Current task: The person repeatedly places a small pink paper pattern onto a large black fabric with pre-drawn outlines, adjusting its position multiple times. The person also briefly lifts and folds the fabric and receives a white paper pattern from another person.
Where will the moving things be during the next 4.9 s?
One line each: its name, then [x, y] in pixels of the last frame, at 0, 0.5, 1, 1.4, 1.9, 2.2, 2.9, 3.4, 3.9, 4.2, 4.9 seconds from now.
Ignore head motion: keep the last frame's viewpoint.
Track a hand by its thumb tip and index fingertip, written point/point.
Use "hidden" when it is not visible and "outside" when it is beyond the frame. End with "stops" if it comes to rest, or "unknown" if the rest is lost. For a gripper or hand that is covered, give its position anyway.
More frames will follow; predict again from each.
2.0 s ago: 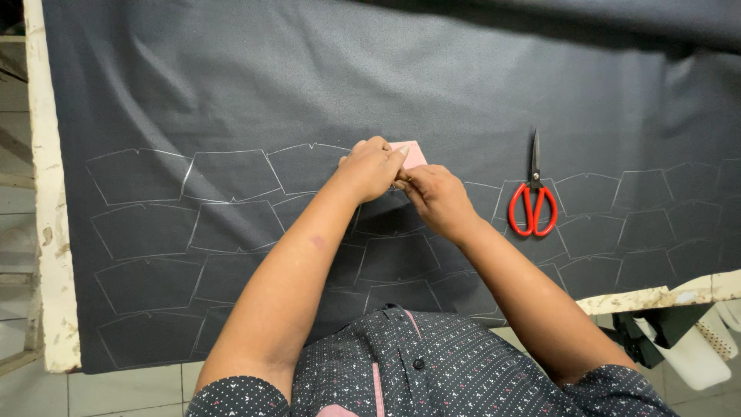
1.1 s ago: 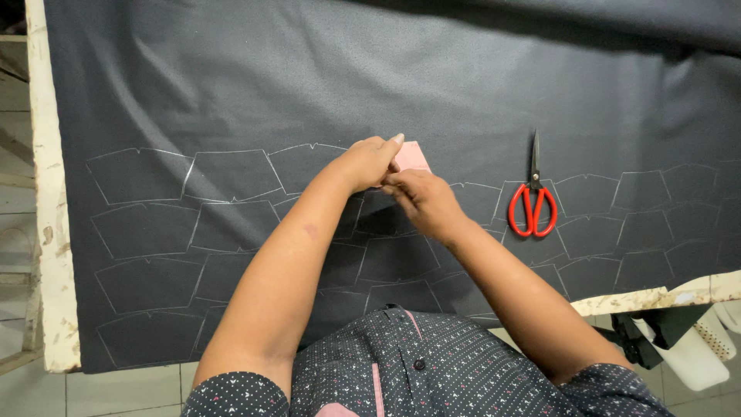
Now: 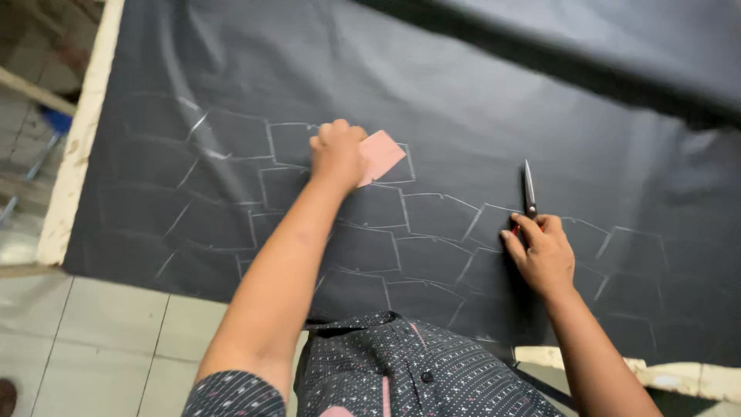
pink paper pattern: [370, 160] [453, 178] [447, 176] [446, 172] [442, 173] [443, 173] [445, 174] [445, 174] [443, 175] [435, 175] [430, 178]
red-handled scissors: [530, 217] [590, 236] stops
thin marking pen: hidden [550, 231] [529, 213] [512, 197] [491, 179] [489, 178] hidden hidden [489, 175] [429, 169] [413, 163]
left hand: [359, 152]/[365, 137] [464, 206]/[466, 182] [418, 186]/[403, 156] [406, 172]/[410, 152] [404, 172]/[408, 153] [410, 173]/[408, 153] [413, 175]/[411, 154] [414, 176]/[411, 154] [464, 224]/[457, 184] [468, 224]/[459, 179] [469, 222]/[464, 181]
right hand: [505, 235]/[517, 217] [532, 228]/[546, 217] [463, 201]/[484, 155] [454, 195]/[485, 166] [468, 197]/[485, 167] [467, 197]/[484, 168] [469, 199]/[485, 169] [469, 199]/[485, 169] [476, 181]/[482, 166] [428, 165]/[429, 163] [406, 157]/[410, 156]

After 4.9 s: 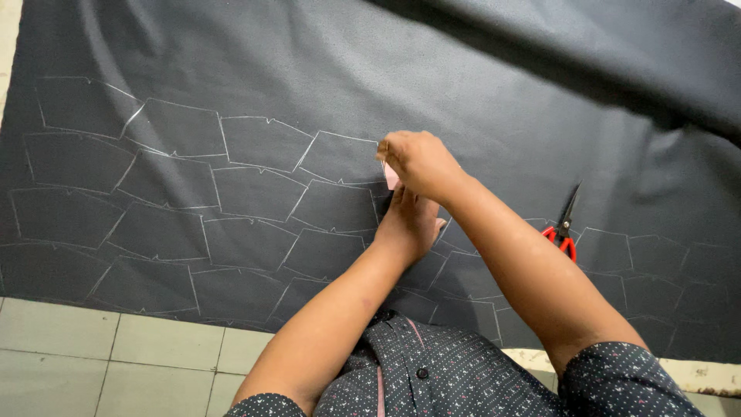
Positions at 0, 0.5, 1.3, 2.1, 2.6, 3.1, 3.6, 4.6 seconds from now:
pink paper pattern: [403, 175] [409, 173] [414, 171] [417, 173] [421, 173] [420, 171] [417, 170] [487, 181]
red-handled scissors: [563, 235] [563, 235] [563, 235] [563, 235] [563, 235] [563, 235] [560, 236] [609, 283]
thin marking pen: [384, 160] [388, 144] [430, 148] [465, 167] [451, 200] [404, 194] [464, 220] [570, 266]
left hand: [443, 222]/[438, 178] [442, 225]/[431, 180] [440, 224]/[431, 179] [441, 179]/[430, 178] [440, 148]/[427, 176] [426, 141]/[422, 169] [414, 191]/[421, 156] [498, 216]/[498, 205]
right hand: [376, 153]/[382, 152] [393, 142]/[393, 140] [435, 144]/[437, 142] [468, 168]/[471, 163] [453, 203]/[455, 197] [410, 200]/[404, 190] [526, 249]/[547, 233] [553, 269]/[568, 259]

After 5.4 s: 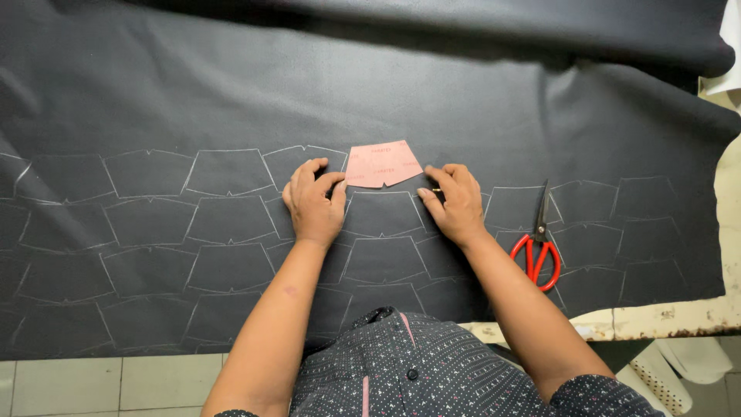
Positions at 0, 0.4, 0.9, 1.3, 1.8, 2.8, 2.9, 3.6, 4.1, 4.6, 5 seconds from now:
left hand: [345, 184]/[343, 178] [345, 186]/[343, 181] [345, 185]/[342, 180] [345, 184]/[342, 179] [345, 184]/[342, 179] [346, 191]/[352, 180] [369, 190]/[373, 183] [368, 204]/[380, 182] [355, 188]/[350, 177] [354, 186]/[349, 177] [398, 213]/[389, 185]
right hand: [421, 192]/[426, 173] [419, 195]/[423, 177] [420, 197]/[422, 179] [420, 197]/[421, 179] [421, 197]/[421, 180] [421, 197]/[421, 182] [422, 199]/[421, 182] [410, 184]/[413, 147] [410, 186]/[411, 155] [410, 185]/[410, 154] [410, 170]/[410, 150]

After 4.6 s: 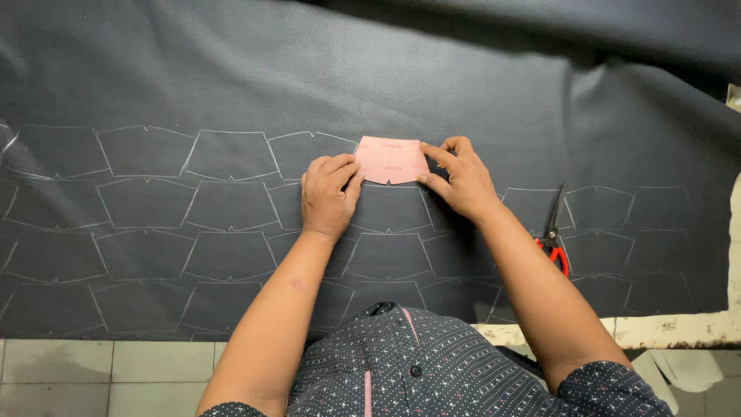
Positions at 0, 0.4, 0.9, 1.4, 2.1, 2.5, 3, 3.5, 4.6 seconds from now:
thin marking pen: hidden hidden [355, 148] [366, 130] [422, 135] [427, 135] [435, 173] [429, 176] [379, 181]
left hand: [362, 177]/[358, 167] [405, 207]/[399, 178] [412, 211]/[404, 187] [413, 212]/[405, 172] [405, 199]/[404, 175] [398, 188]/[403, 177] [401, 172]/[399, 171] [396, 148]/[392, 172] [388, 133]/[386, 166]
right hand: [420, 179]/[422, 146] [422, 163]/[423, 142] [347, 148]/[350, 151] [363, 123]/[368, 118] [425, 131]/[429, 128] [427, 133]/[430, 130] [438, 171]/[440, 169] [428, 178]/[429, 176] [381, 187]/[379, 181]

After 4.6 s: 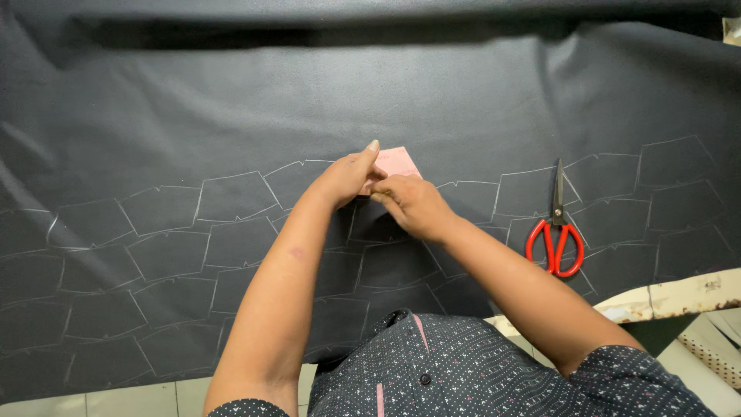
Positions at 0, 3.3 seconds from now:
thin marking pen: [374, 192] [475, 194]
left hand: [375, 144]/[383, 175] outside/[323, 413]
right hand: [376, 198]/[375, 192] [468, 202]/[471, 180]

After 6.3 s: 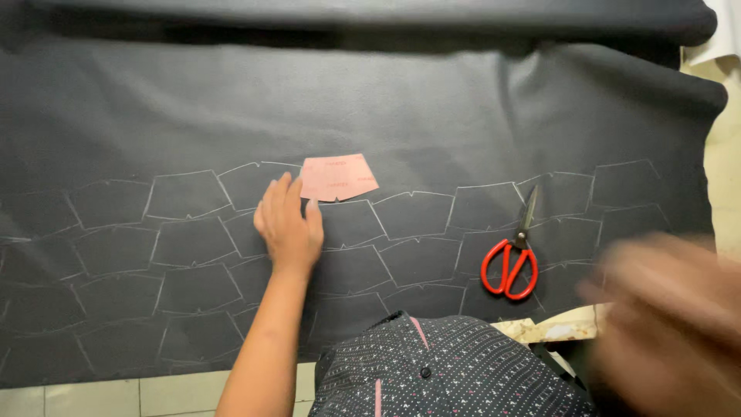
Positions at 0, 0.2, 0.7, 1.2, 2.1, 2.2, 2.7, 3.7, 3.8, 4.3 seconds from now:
pink paper pattern: [337, 177] [337, 177] [352, 185] [409, 168] stops
thin marking pen: hidden [443, 192] [407, 171] hidden hidden hidden hidden hidden hidden [434, 134]
left hand: [315, 205]/[301, 184] [335, 196]/[310, 169] [331, 182]/[321, 167] [374, 187]/[364, 154] [373, 178]/[366, 161] [370, 177]/[366, 161] [366, 174]/[365, 160] [374, 179]/[366, 160] [375, 181]/[367, 161] [440, 217]/[425, 180]
right hand: [516, 259]/[514, 216] [427, 196]/[427, 175] [399, 176]/[398, 164] [438, 170]/[453, 144] [444, 174]/[448, 151] [443, 173]/[448, 152] [443, 173]/[446, 153] [440, 177]/[447, 153] [440, 177]/[447, 154] [436, 142]/[430, 140]

